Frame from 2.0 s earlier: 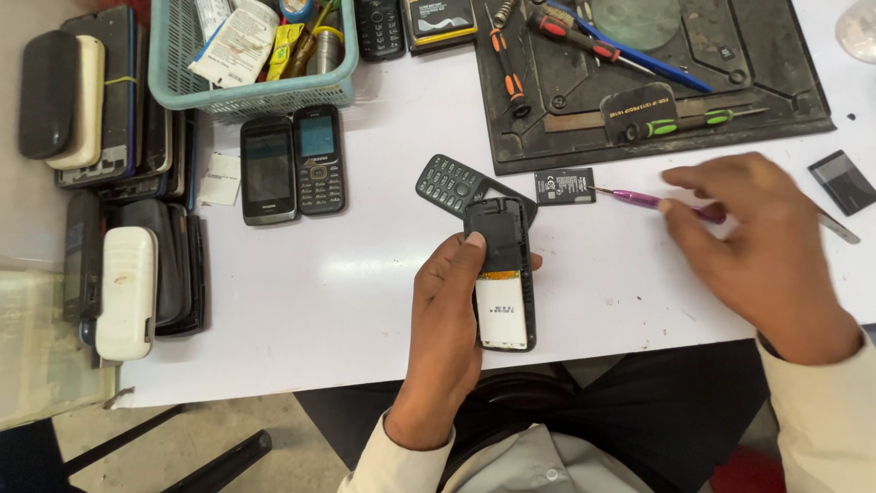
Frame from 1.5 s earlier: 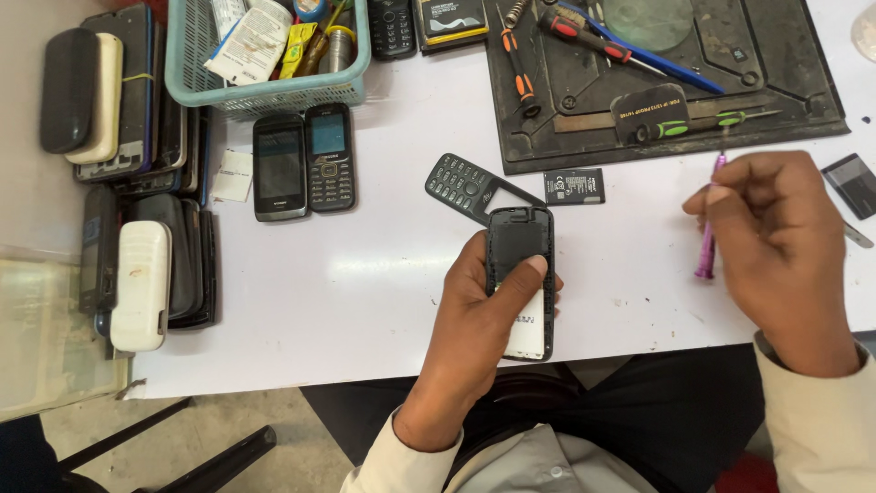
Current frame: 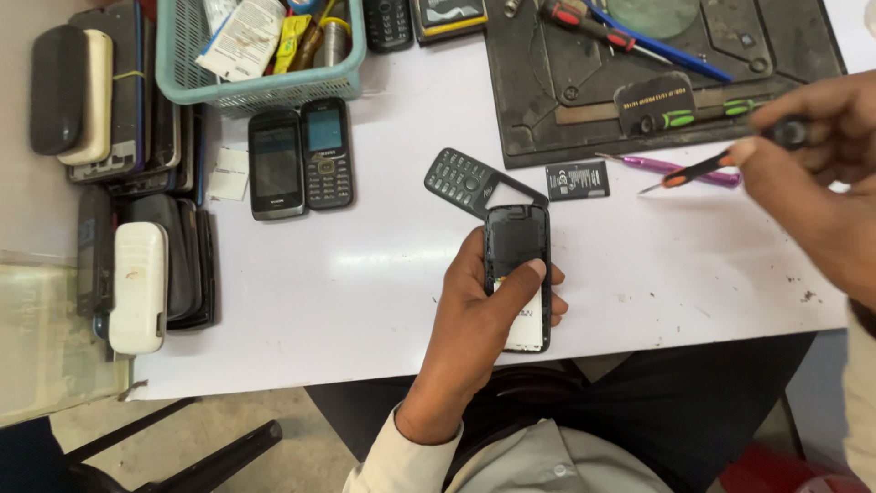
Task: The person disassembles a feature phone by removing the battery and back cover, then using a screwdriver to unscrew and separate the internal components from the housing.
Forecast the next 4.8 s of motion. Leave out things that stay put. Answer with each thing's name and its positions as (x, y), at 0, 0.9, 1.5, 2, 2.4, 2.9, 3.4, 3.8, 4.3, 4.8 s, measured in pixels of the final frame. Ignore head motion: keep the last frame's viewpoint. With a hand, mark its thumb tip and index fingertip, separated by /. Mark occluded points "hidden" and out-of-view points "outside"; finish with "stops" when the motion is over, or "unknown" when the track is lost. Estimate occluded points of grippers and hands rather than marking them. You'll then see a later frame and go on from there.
black feature phone body: (519, 278) (549, 307) (561, 320) (567, 318) (569, 323) (570, 325) (571, 324) (584, 332) (585, 303) (563, 248)
orange and black screwdriver: (714, 163) (763, 236) (772, 225) (790, 252) (786, 247) (727, 204) (795, 233) (770, 252) (731, 274) (697, 323)
left hand: (537, 266)/(532, 241) (594, 326)/(569, 270) (606, 340)/(583, 283) (613, 332)/(588, 274) (608, 340)/(583, 283) (613, 346)/(587, 289) (608, 346)/(585, 288) (615, 372)/(591, 310) (598, 322)/(576, 258) (564, 265)/(555, 230)
right hand: (736, 144)/(764, 128) (677, 244)/(677, 223) (688, 245)/(677, 228) (689, 263)/(689, 236) (674, 264)/(671, 242) (677, 222)/(646, 232) (713, 239)/(700, 226) (658, 268)/(651, 243) (642, 257)/(656, 235) (630, 278)/(657, 266)

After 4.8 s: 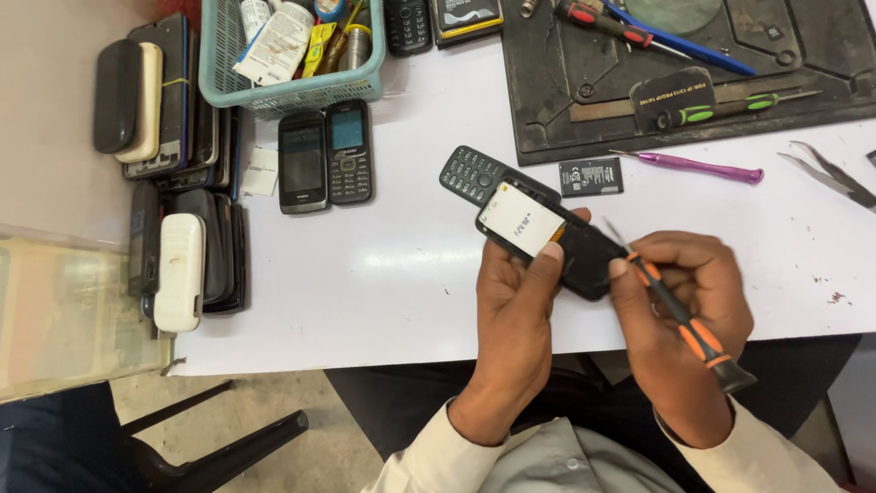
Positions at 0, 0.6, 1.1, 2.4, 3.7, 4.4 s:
black feature phone body: (554, 236) (523, 250) (523, 249) (529, 254) (538, 261) (533, 264)
orange and black screwdriver: (671, 304) (719, 295) (702, 298) (706, 301) (669, 262) (709, 294)
left hand: (553, 251)/(547, 217) (534, 264)/(529, 215) (540, 268)/(528, 216) (542, 252)/(537, 220) (576, 263)/(556, 233) (560, 293)/(542, 229)
right hand: (620, 265)/(647, 253) (642, 288)/(640, 273) (619, 299)/(620, 277) (627, 291)/(627, 275) (643, 264)/(614, 277) (630, 288)/(629, 278)

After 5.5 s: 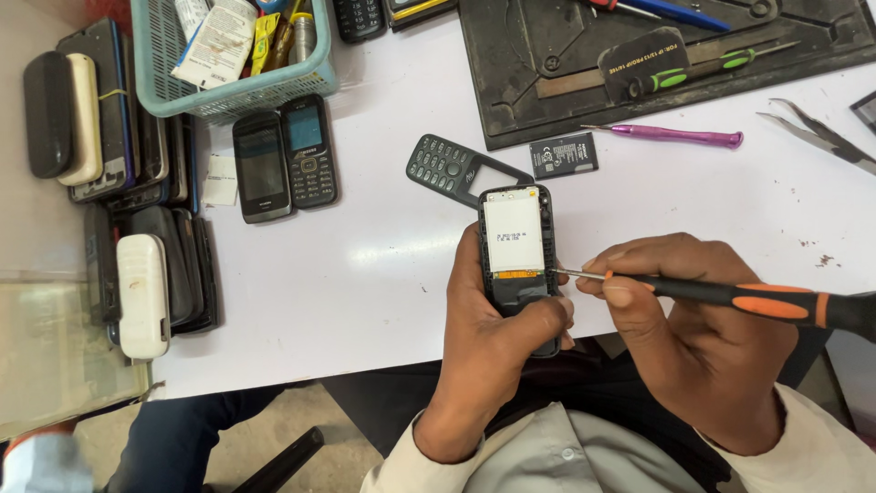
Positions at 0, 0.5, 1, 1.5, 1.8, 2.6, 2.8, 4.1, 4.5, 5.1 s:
black feature phone body: (520, 270) (518, 274) (519, 274) (517, 276) (519, 281) (528, 283) (535, 285) (547, 237) (557, 309) (516, 259)
orange and black screwdriver: (714, 293) (707, 263) (704, 266) (688, 334) (680, 270) (718, 277) (726, 269) (697, 232) (661, 213) (717, 245)
left hand: (560, 306)/(529, 228) (558, 307)/(525, 230) (556, 308)/(528, 228) (560, 302)/(528, 239) (558, 311)/(528, 234) (568, 322)/(542, 245) (574, 323)/(548, 248) (440, 239)/(512, 224) (507, 260)/(558, 269) (544, 295)/(529, 229)
right hand: (613, 281)/(629, 260) (615, 266)/(616, 258) (632, 267)/(621, 263) (603, 301)/(611, 279) (640, 268)/(615, 264) (619, 261)/(637, 244) (628, 253)/(641, 240) (627, 227)/(634, 197) (586, 236)/(576, 211) (684, 227)/(642, 218)

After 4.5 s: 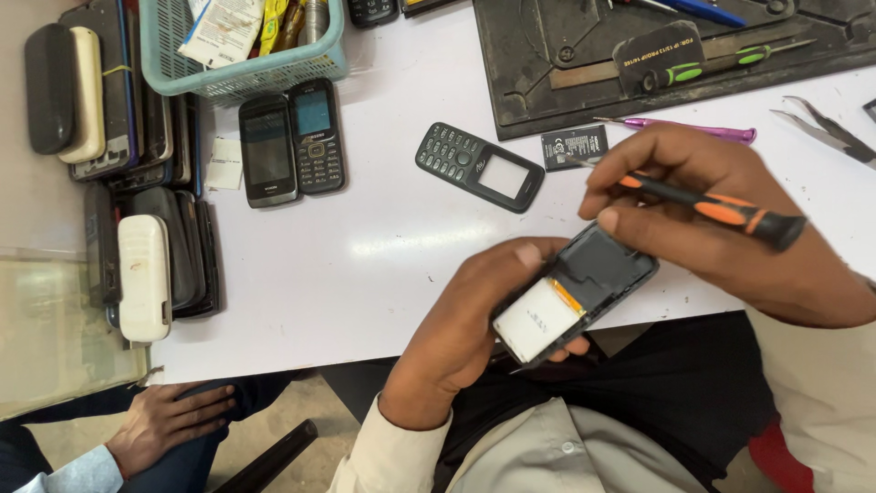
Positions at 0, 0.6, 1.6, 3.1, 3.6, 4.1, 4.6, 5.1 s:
black feature phone body: (572, 296) (532, 244) (534, 253) (538, 261) (541, 264) (540, 270) (538, 273) (548, 278)
orange and black screwdriver: (684, 199) (745, 231) (713, 307) (673, 224) (710, 240) (697, 234) (691, 221) (710, 212)
left hand: (523, 244)/(573, 256) (561, 281)/(545, 215) (579, 290)/(549, 226) (570, 291)/(552, 229) (568, 263)/(560, 235) (573, 266)/(563, 257) (564, 266)/(561, 256) (580, 275)/(562, 231)
right hand: (606, 222)/(595, 197) (711, 211)/(664, 203) (638, 284)/(635, 263) (651, 223)/(613, 230) (643, 241)/(619, 238) (637, 238)/(607, 245) (634, 227)/(601, 246) (637, 234)/(612, 249)

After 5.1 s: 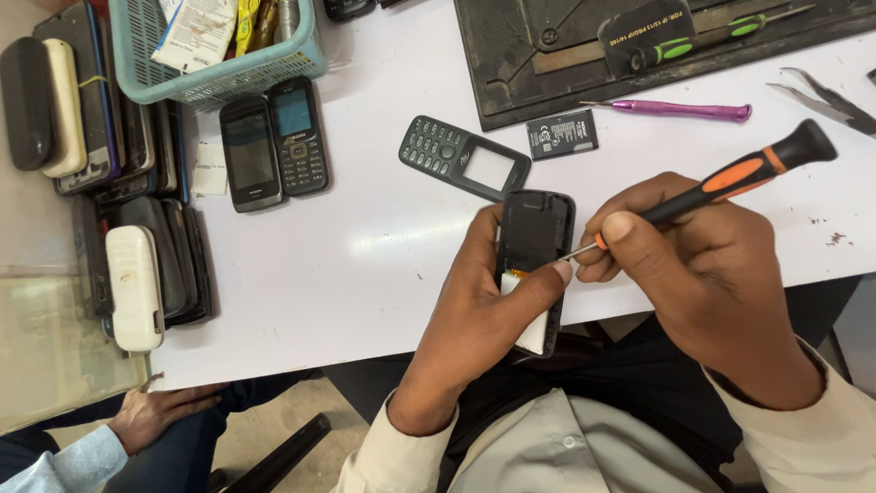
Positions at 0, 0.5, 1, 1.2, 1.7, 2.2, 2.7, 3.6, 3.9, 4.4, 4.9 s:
black feature phone body: (531, 274) (529, 278) (527, 274) (501, 258) (463, 258) (452, 268) (456, 269) (496, 235) (491, 235) stops
orange and black screwdriver: (691, 200) (662, 188) (729, 171) (765, 182) (702, 285) (637, 347) (653, 333) (683, 314) (662, 318) (649, 314) (626, 335)
left hand: (561, 270)/(545, 224) (562, 266)/(550, 226) (557, 262)/(550, 215) (527, 241)/(534, 211) (437, 210)/(517, 232) (414, 227)/(523, 243) (423, 231)/(528, 251) (534, 192)/(509, 190) (526, 193)/(495, 189) stops
right hand: (617, 226)/(593, 242) (621, 202)/(587, 228) (677, 181)/(645, 205) (737, 171)/(683, 194) (661, 284)/(629, 271) (587, 339)/(568, 315) (614, 330)/(594, 306) (618, 299)/(606, 280) (595, 294)/(588, 280) (582, 290)/(580, 277) (570, 303)/(588, 288)

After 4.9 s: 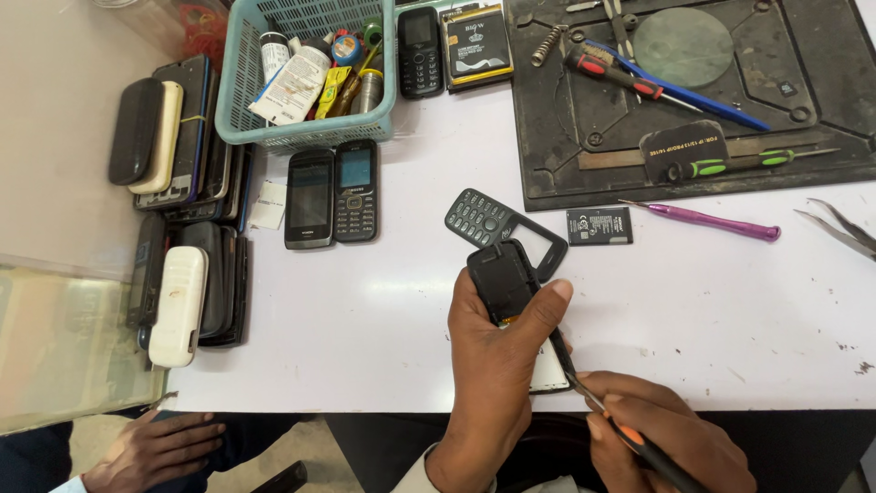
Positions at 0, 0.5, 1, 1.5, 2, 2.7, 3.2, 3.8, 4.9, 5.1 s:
black feature phone body: (519, 318) (522, 316) (509, 321) (511, 322) (513, 326) (515, 320) (524, 321) (531, 325) (535, 336) (542, 341)
orange and black screwdriver: (657, 459) (729, 413) (718, 423) (706, 415) (709, 427) (694, 431) (776, 426) (690, 455) (719, 377) (701, 359)
left hand: (562, 284)/(530, 278) (504, 271)/(545, 250) (494, 274)/(535, 268) (500, 274)/(535, 273) (481, 271)/(519, 284) (479, 269)/(518, 282) (507, 264)/(549, 279) (541, 282)/(563, 299) (562, 307)/(577, 328) (579, 324)/(577, 332)
right hand: (597, 410)/(617, 397) (653, 381)/(665, 370) (632, 389)/(639, 387) (613, 387)/(622, 388) (639, 384)/(644, 393) (639, 389)/(619, 388) (676, 376)/(673, 379) (636, 435)/(645, 402) (643, 373)/(639, 369) (638, 365)/(628, 368)

